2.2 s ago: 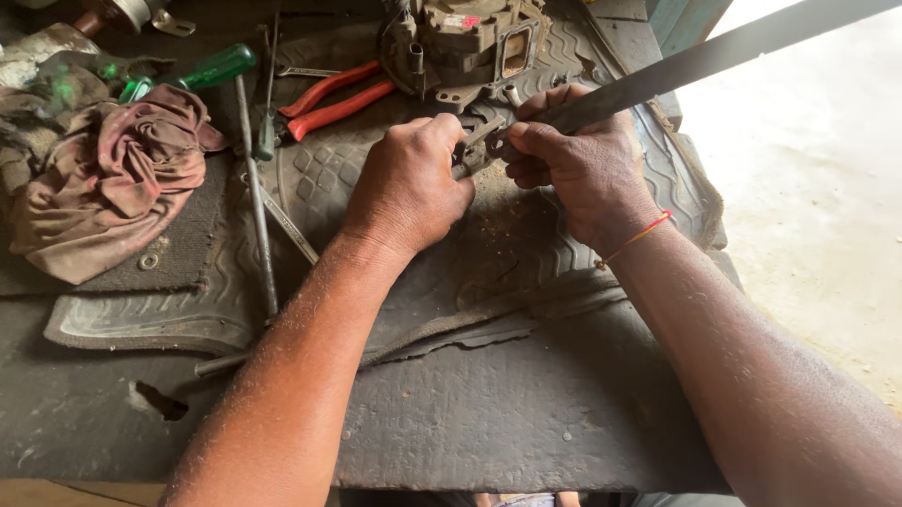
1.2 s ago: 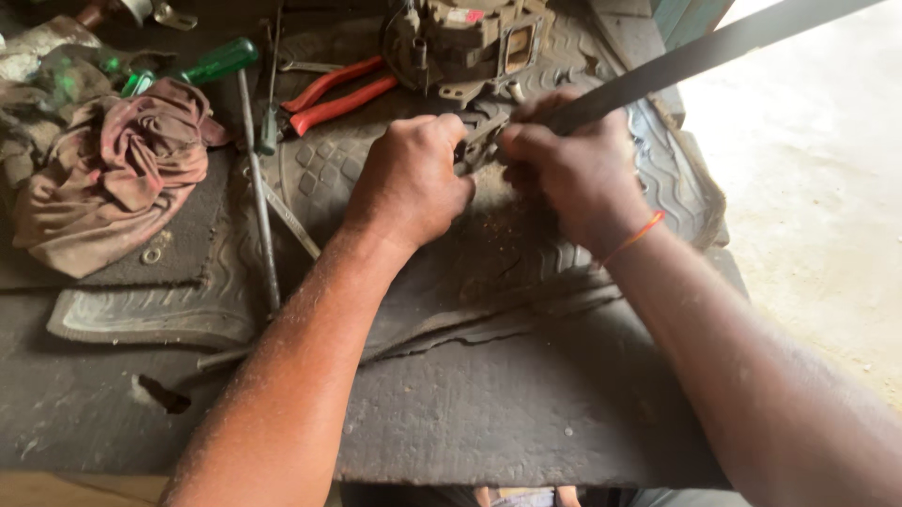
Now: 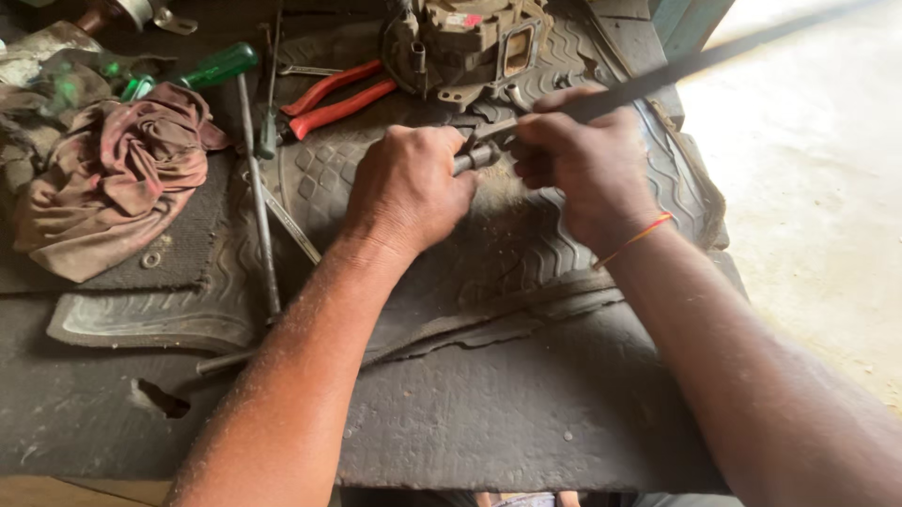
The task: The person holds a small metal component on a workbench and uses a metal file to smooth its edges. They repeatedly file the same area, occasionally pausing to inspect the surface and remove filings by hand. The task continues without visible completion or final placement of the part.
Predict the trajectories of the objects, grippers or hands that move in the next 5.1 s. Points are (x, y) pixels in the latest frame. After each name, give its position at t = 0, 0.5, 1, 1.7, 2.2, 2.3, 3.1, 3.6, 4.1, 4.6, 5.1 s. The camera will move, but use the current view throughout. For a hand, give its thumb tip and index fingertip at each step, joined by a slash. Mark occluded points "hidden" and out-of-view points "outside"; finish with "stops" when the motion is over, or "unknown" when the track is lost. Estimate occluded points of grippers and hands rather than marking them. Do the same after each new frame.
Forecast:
long flat hacksaw blade (file): (669, 73) (706, 72) (698, 74) (714, 84) (706, 94) (665, 137) (683, 158) (690, 143) (690, 142) (678, 190) (664, 214)
left hand: (473, 177)/(457, 173) (482, 174)/(450, 161) (478, 174)/(447, 157) (481, 177)/(455, 171) (475, 176)/(446, 162) (473, 179)/(442, 167) (472, 176)/(446, 161) (472, 177)/(448, 165) (474, 179)/(440, 169) (471, 179)/(447, 171) (474, 182)/(448, 166)
right hand: (531, 120)/(542, 110) (524, 125)/(532, 113) (526, 119)/(535, 107) (529, 114)/(541, 98) (524, 135)/(529, 116) (513, 146)/(511, 129) (490, 145)/(491, 134) (505, 143)/(512, 123) (511, 151)/(516, 138) (499, 158)/(502, 147) (487, 154)/(488, 143)

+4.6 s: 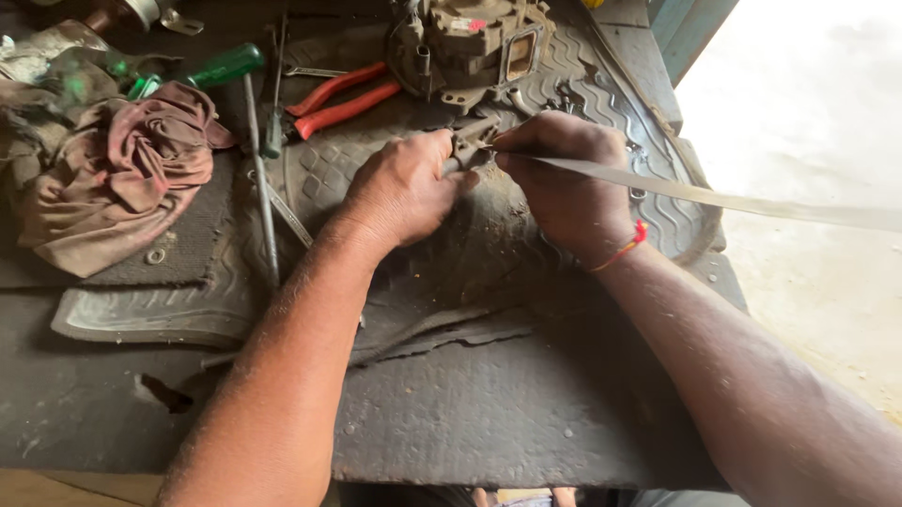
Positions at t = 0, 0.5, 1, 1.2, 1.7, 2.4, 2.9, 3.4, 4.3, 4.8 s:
long flat hacksaw blade (file): (676, 190) (662, 213) (651, 213) (686, 159) (711, 95) (666, 187) (654, 203) (670, 183) (676, 224) (664, 255)
left hand: (475, 179)/(451, 171) (478, 182)/(452, 166) (484, 181)/(468, 166) (485, 181)/(465, 163) (478, 172)/(461, 140) (483, 175)/(471, 135) (482, 174)/(474, 135) (479, 174)/(473, 134) (482, 173)/(463, 147) (481, 171)/(469, 146)
right hand: (502, 159)/(505, 147) (491, 154)/(492, 143) (506, 139)/(508, 129) (527, 125)/(531, 117) (531, 142)/(535, 127) (512, 164)/(525, 155) (504, 159)/(515, 149) (506, 156)/(517, 145) (506, 166)/(516, 154) (498, 174)/(503, 160)

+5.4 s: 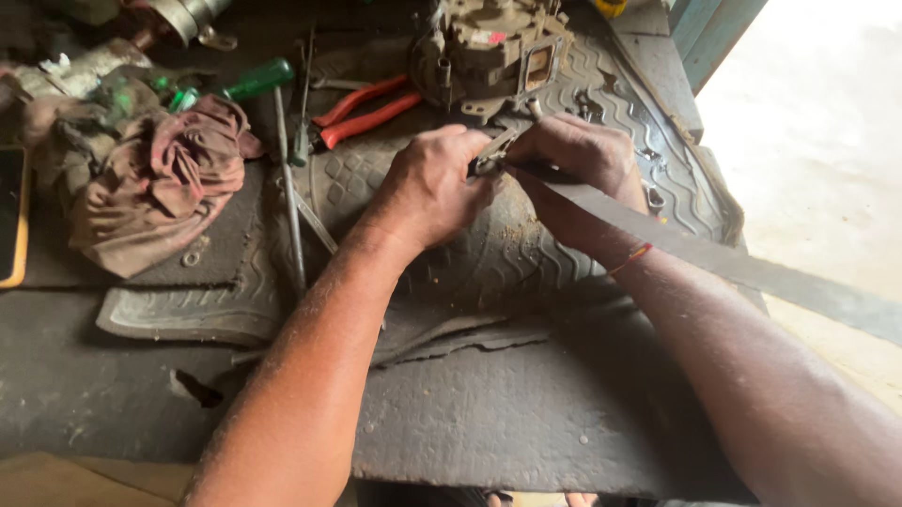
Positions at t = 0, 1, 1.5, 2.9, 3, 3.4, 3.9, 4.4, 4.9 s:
long flat hacksaw blade (file): (676, 245) (676, 198) (693, 133) (687, 205) (682, 181) (630, 311) (670, 136) (674, 265) (565, 314)
left hand: (500, 171)/(489, 159) (497, 171)/(478, 152) (502, 174)/(487, 148) (485, 182)/(478, 163) (485, 180)/(488, 156) (485, 182)/(486, 161) (492, 178)/(478, 144) (481, 169)/(474, 135) (481, 170)/(472, 140)
right hand: (511, 171)/(517, 161) (513, 163)/(514, 148) (519, 155)/(520, 141) (524, 174)/(515, 159) (516, 170)/(507, 154) (518, 181)/(492, 170) (537, 147)/(548, 134) (549, 133)/(542, 124) (518, 206)/(531, 163)

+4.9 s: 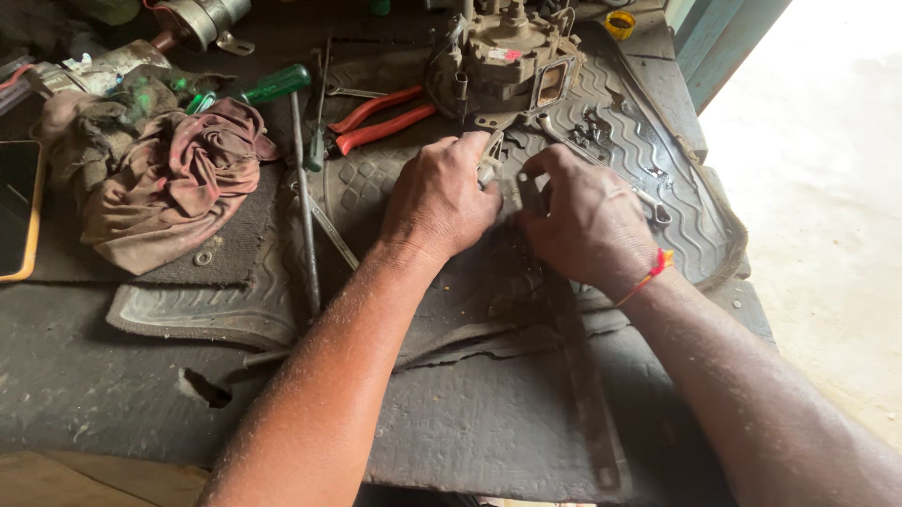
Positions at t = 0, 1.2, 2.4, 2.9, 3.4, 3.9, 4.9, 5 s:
long flat hacksaw blade (file): (571, 324) (618, 301) (581, 305) (582, 328) (578, 327) (564, 338) (582, 296) (581, 294)
left hand: (493, 180)/(484, 150) (497, 180)/(491, 171) (495, 189)/(478, 172) (486, 189)/(490, 147) (495, 143)/(500, 176) (480, 138)/(486, 170) (470, 139)/(485, 156) (473, 141)/(486, 156)
right hand: (527, 216)/(540, 174) (523, 172)/(518, 164) (519, 177)/(521, 150) (520, 188)/(514, 161) (521, 193)/(524, 168) (505, 198)/(503, 175) (531, 181)/(529, 145) (529, 185)/(529, 147)

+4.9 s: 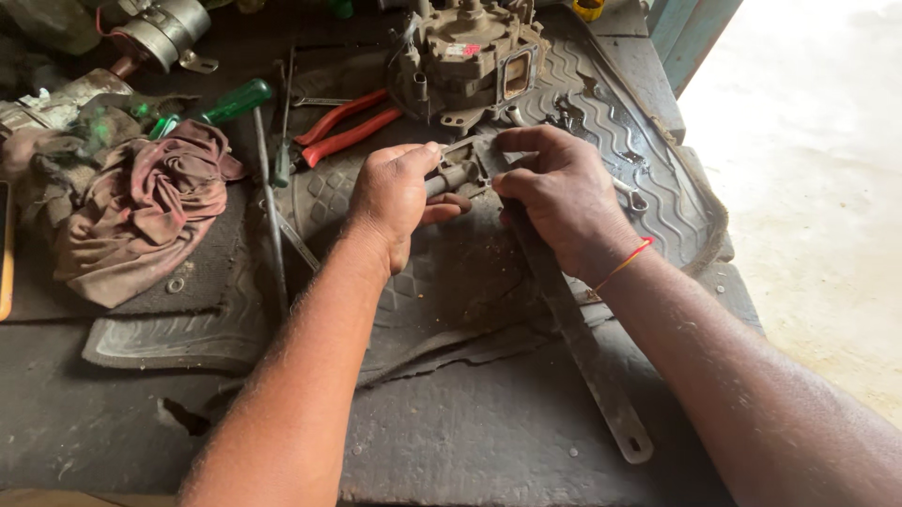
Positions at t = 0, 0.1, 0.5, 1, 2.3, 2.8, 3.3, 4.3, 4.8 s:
small metal housing cover: (458, 169) (459, 169) (457, 181) (439, 179) (443, 198) stops
long flat hacksaw blade (file): (558, 293) (558, 291) (568, 285) (607, 248) (634, 108) (613, 113) (617, 114) (629, 162) (617, 146)
left hand: (433, 143)/(452, 159) (436, 145)/(453, 158) (440, 146)/(441, 160) (423, 148)/(421, 116) (460, 160)/(447, 145) (452, 156)/(440, 152) (449, 154)/(438, 151) (442, 153)/(426, 157) (439, 151)/(422, 152)
right hand: (496, 181)/(493, 145) (495, 185)/(494, 146) (501, 177)/(503, 142) (577, 124)/(555, 103) (498, 173)/(490, 170) (485, 175)/(480, 171) (479, 171)/(477, 170) (464, 188)/(466, 182) (463, 179)/(469, 170)

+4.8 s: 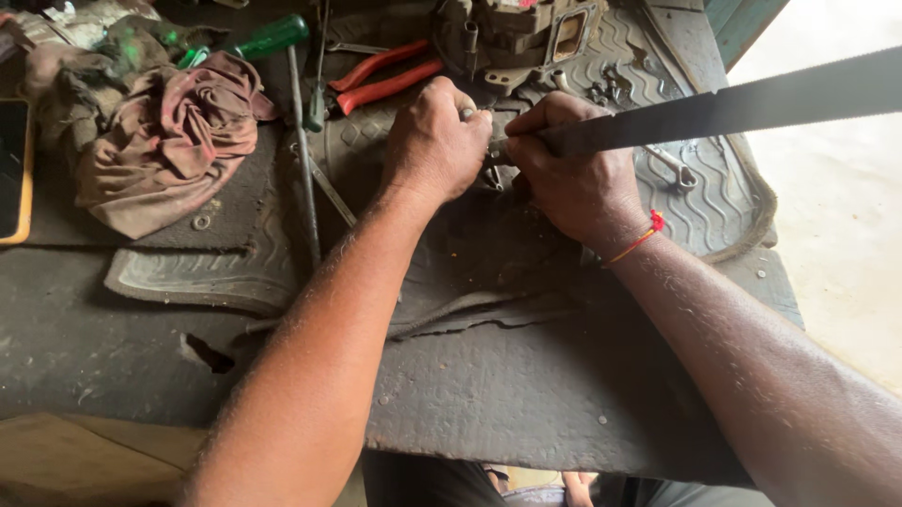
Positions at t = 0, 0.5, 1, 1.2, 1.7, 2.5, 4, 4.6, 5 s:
long flat hacksaw blade (file): (684, 118) (692, 126) (701, 130) (700, 116) (697, 126) (697, 97) (650, 90) (614, 86) (606, 82)
left hand: (485, 112)/(465, 112) (483, 108)/(467, 109) (487, 107)/(470, 108) (488, 108)/(471, 109) (482, 107)/(466, 111) (482, 109)/(470, 110) (500, 106)/(492, 99) (502, 109)/(498, 103) (505, 111)/(506, 105)
right hand: (512, 141)/(519, 132) (504, 153)/(511, 150) (512, 146)/(519, 142) (516, 157)/(517, 153) (511, 162)/(513, 157) (510, 138)/(517, 131) (522, 132)/(523, 131) (514, 140)/(518, 138) (509, 155)/(511, 149)

